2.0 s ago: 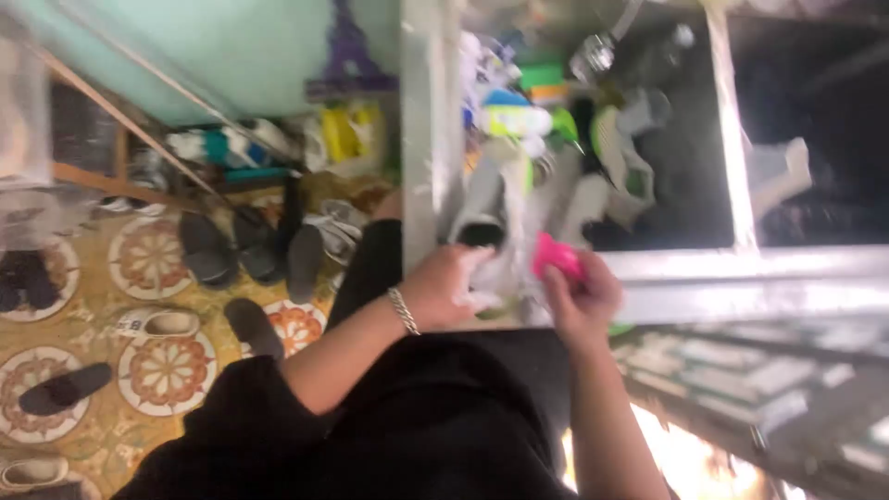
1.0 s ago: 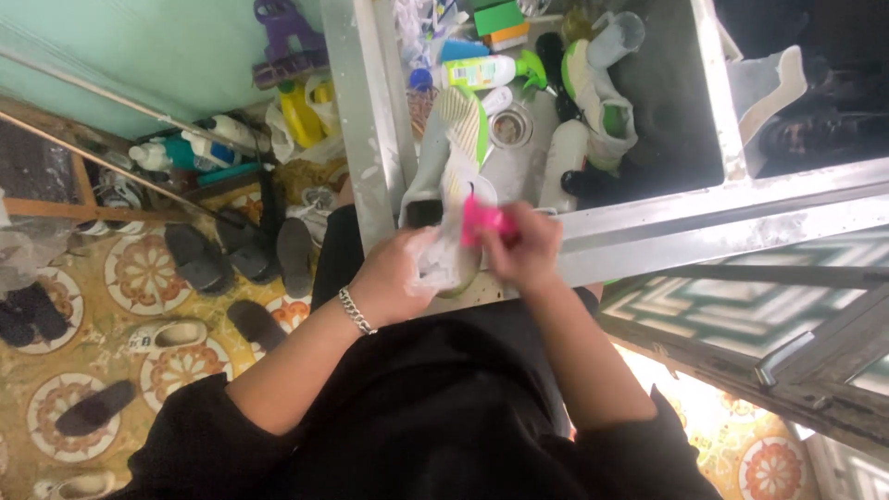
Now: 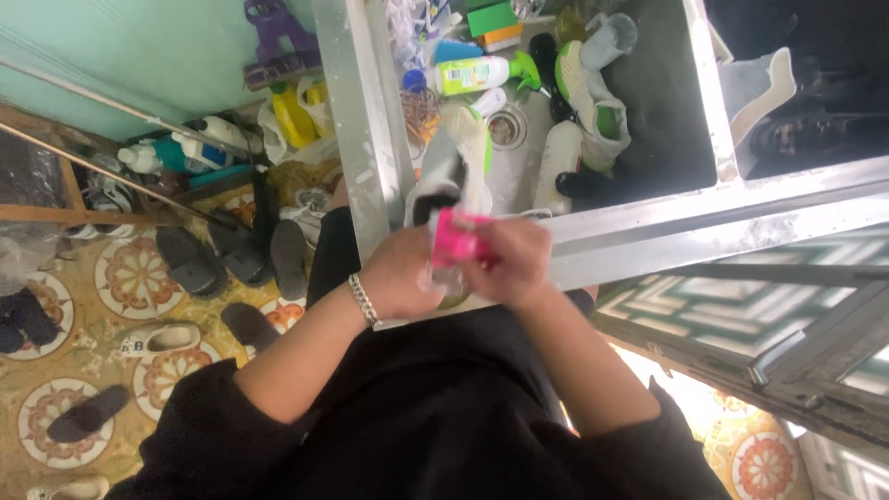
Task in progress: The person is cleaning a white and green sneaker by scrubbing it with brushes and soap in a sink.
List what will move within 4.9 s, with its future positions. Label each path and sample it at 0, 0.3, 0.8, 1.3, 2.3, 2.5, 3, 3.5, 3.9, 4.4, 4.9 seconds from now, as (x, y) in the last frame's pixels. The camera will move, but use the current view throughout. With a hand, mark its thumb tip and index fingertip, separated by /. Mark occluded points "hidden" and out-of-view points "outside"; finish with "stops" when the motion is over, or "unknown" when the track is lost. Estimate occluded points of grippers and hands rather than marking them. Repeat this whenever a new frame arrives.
white and green sneaker: (453, 187) (459, 193) (457, 196) (452, 204) (438, 194) (435, 205) (415, 200) (419, 208) (438, 208) (456, 242) (448, 250)
pink scrub brush: (458, 239) (466, 245) (469, 226) (504, 198) (441, 238) (473, 188) (506, 223) (481, 228) (492, 222) (545, 173) (544, 192)
left hand: (442, 283)/(454, 260) (438, 285)/(462, 252) (435, 285)/(455, 262) (435, 279)/(462, 235) (434, 292)/(435, 234) (441, 294)/(438, 236) (397, 286)/(385, 227) (403, 288)/(382, 236) (422, 279)/(412, 264) (430, 328)/(415, 286) (470, 236)/(455, 236)
right hand: (446, 247)/(471, 248) (452, 248)/(474, 248) (469, 229)/(480, 226) (493, 202)/(511, 201) (424, 247)/(449, 240) (466, 189)/(484, 194) (459, 200)/(474, 204) (456, 188)/(460, 182) (491, 172)/(490, 154) (520, 182)/(548, 155) (543, 191)/(558, 173)

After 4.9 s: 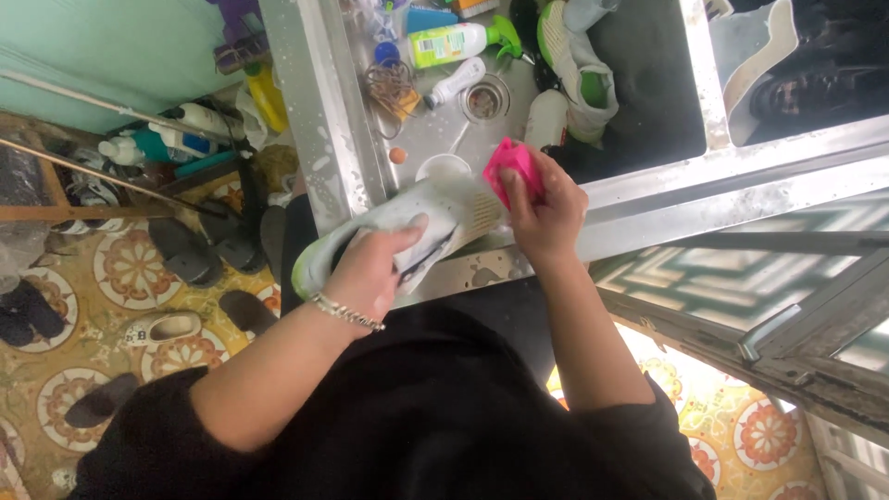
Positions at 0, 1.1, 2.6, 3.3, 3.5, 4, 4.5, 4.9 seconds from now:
white and green sneaker: (410, 236) (458, 184) (469, 187) (471, 175) (474, 183) (472, 177) (463, 174) (459, 158)
pink scrub brush: (511, 169) (467, 226) (473, 210) (446, 246) (509, 196) (466, 232) (486, 171) (430, 211)
left hand: (430, 221)/(419, 220) (415, 173)/(454, 183) (373, 170)/(496, 197) (349, 150)/(457, 174) (360, 166)/(488, 159) (334, 159)/(482, 153) (354, 113)/(465, 135) (337, 98)/(467, 121)
right hand: (509, 168)/(525, 147) (455, 232)/(475, 227) (483, 221)/(501, 223) (433, 254)/(434, 236) (491, 203)/(508, 189) (491, 219)/(504, 213) (486, 177)/(503, 182) (434, 217)/(438, 211)

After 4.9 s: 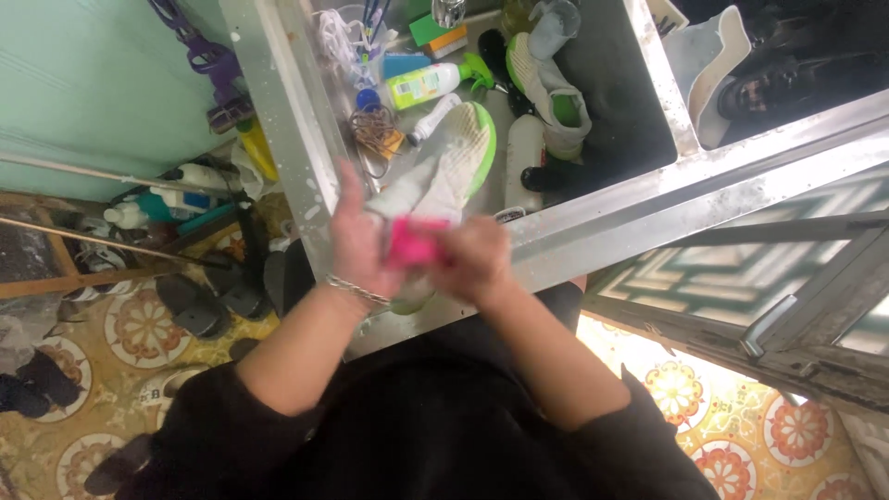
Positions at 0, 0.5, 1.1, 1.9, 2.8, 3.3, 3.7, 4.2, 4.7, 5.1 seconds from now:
white and green sneaker: (433, 194) (418, 197) (420, 197) (406, 196) (415, 191) (415, 190) (422, 193) (417, 199) (422, 201) (433, 209)
pink scrub brush: (417, 243) (461, 181) (467, 167) (418, 222) (430, 224) (418, 221) (422, 231) (445, 203) (472, 200) (543, 168)
left hand: (313, 156)/(438, 159) (301, 160)/(429, 153) (297, 156)/(434, 152) (289, 152)/(387, 171) (327, 132)/(342, 132) (320, 130)/(409, 147) (321, 155)/(387, 153) (326, 147)/(405, 154) (342, 165)/(397, 161) (375, 163)/(400, 165)
right hand: (422, 248)/(425, 242) (447, 190)/(462, 175) (449, 175)/(472, 160) (430, 229)/(437, 220) (425, 212)/(428, 170) (425, 221)/(408, 217) (415, 234)/(432, 228) (453, 203)/(433, 199) (482, 195)/(478, 191) (556, 172)/(549, 158)

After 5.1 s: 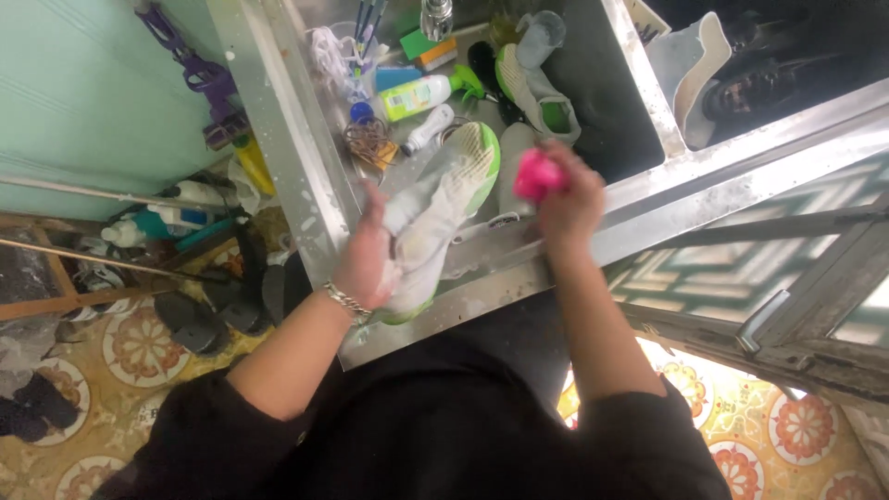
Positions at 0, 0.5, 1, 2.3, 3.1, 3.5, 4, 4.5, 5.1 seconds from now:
white and green sneaker: (431, 218) (399, 236) (390, 252) (391, 231) (419, 150) (377, 150) (368, 129) (355, 123) (384, 133)
pink scrub brush: (538, 175) (579, 193) (503, 200) (523, 160) (480, 121) stops
white bottle-shaped brush: (429, 128) (429, 128) (429, 128) (429, 128) (429, 128) (429, 128) (429, 128) (462, 146) (513, 173)
green insole: hidden hidden hidden hidden (425, 198) (392, 227) (417, 204) (391, 205) (415, 197)
left hand: (373, 175)/(397, 176) (423, 295)/(450, 276) (431, 282)/(442, 272) (442, 263)/(432, 280) (335, 168)/(337, 170) (364, 174)/(387, 165) (388, 166)/(353, 136) (290, 114)/(331, 113) (325, 113)/(342, 110)
right hand: (550, 178)/(542, 165) (583, 193)/(603, 156) (483, 224)/(504, 200) (496, 176)/(525, 152) (419, 176)/(413, 179) (420, 173)/(421, 193) (440, 150)/(428, 131) (438, 135)/(439, 116) (509, 172)/(538, 151)

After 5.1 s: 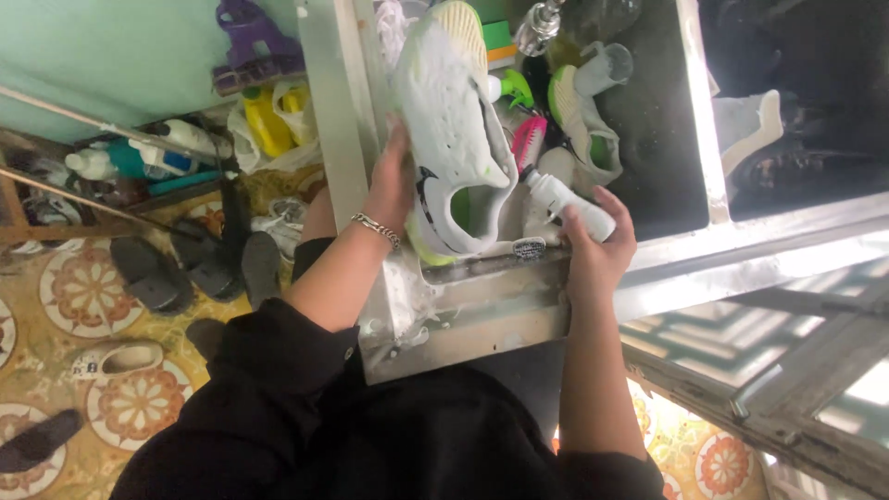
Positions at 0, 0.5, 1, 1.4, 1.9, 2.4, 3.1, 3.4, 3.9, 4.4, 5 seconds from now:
white and green sneaker: (453, 136) (486, 171) (489, 178) (493, 180) (515, 192) (511, 191) (516, 192) (512, 189) (512, 188) (472, 150) (476, 141)
white bottle-shaped brush: (569, 206) (573, 241) (544, 228) (546, 224) (537, 263) (543, 254) (535, 252) (534, 237) (534, 259) (569, 174) hidden
green insole: (469, 211) hidden hidden hidden hidden hidden hidden hidden hidden (475, 233) hidden
left hand: (404, 104)/(407, 98) (451, 141)/(451, 134) (472, 147)/(464, 145) (477, 148)/(473, 150) (482, 155)/(479, 151) (480, 162)/(471, 150) (478, 180)/(485, 156) (479, 173)/(482, 167) (485, 161)/(474, 155) (433, 125)/(432, 109) (437, 137)/(432, 109)
right hand: (567, 205)/(600, 190) (569, 206)/(586, 223) (532, 200)/(534, 213) (524, 199)/(528, 211) (517, 234)/(520, 248) (512, 225)/(516, 246) (502, 227)/(505, 246) (498, 218)/(508, 243) (507, 230)/(516, 245) (592, 171)/(618, 188) (475, 228)/(496, 176)

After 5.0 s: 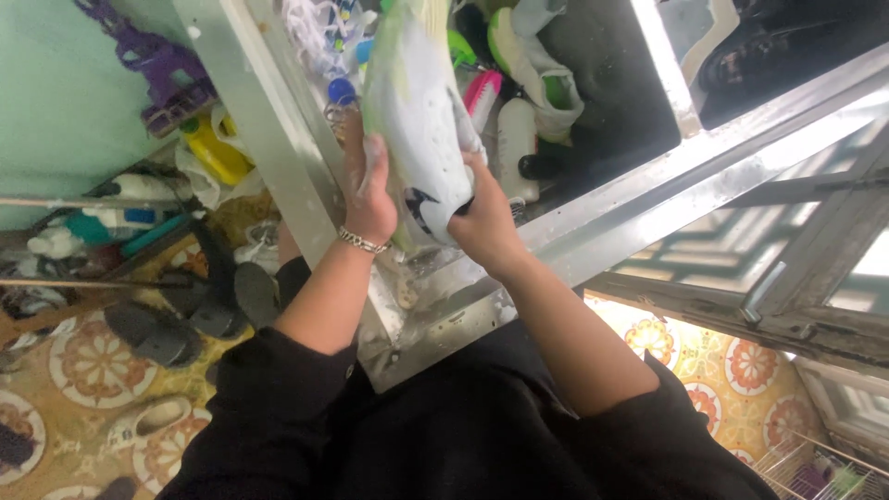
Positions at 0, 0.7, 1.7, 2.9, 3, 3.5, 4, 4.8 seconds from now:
white and green sneaker: (420, 125) (421, 123) (420, 119) (405, 116) (406, 113) (407, 121) (413, 112) (454, 152)
green insole: hidden hidden (505, 199) (468, 46) stops
left hand: (376, 133)/(366, 103) (393, 135)/(384, 119) (400, 135)/(381, 120) (351, 142)/(365, 121) (354, 137)/(371, 116) (356, 117)/(355, 105) (362, 122)/(361, 107) (409, 129)/(407, 124)
right hand: (444, 215)/(451, 156) (434, 196)/(438, 141) (490, 168)/(472, 139) (447, 193)/(452, 190) (451, 194)/(456, 191) (482, 229)/(487, 223) (467, 205)/(474, 198) (491, 243)/(479, 217)

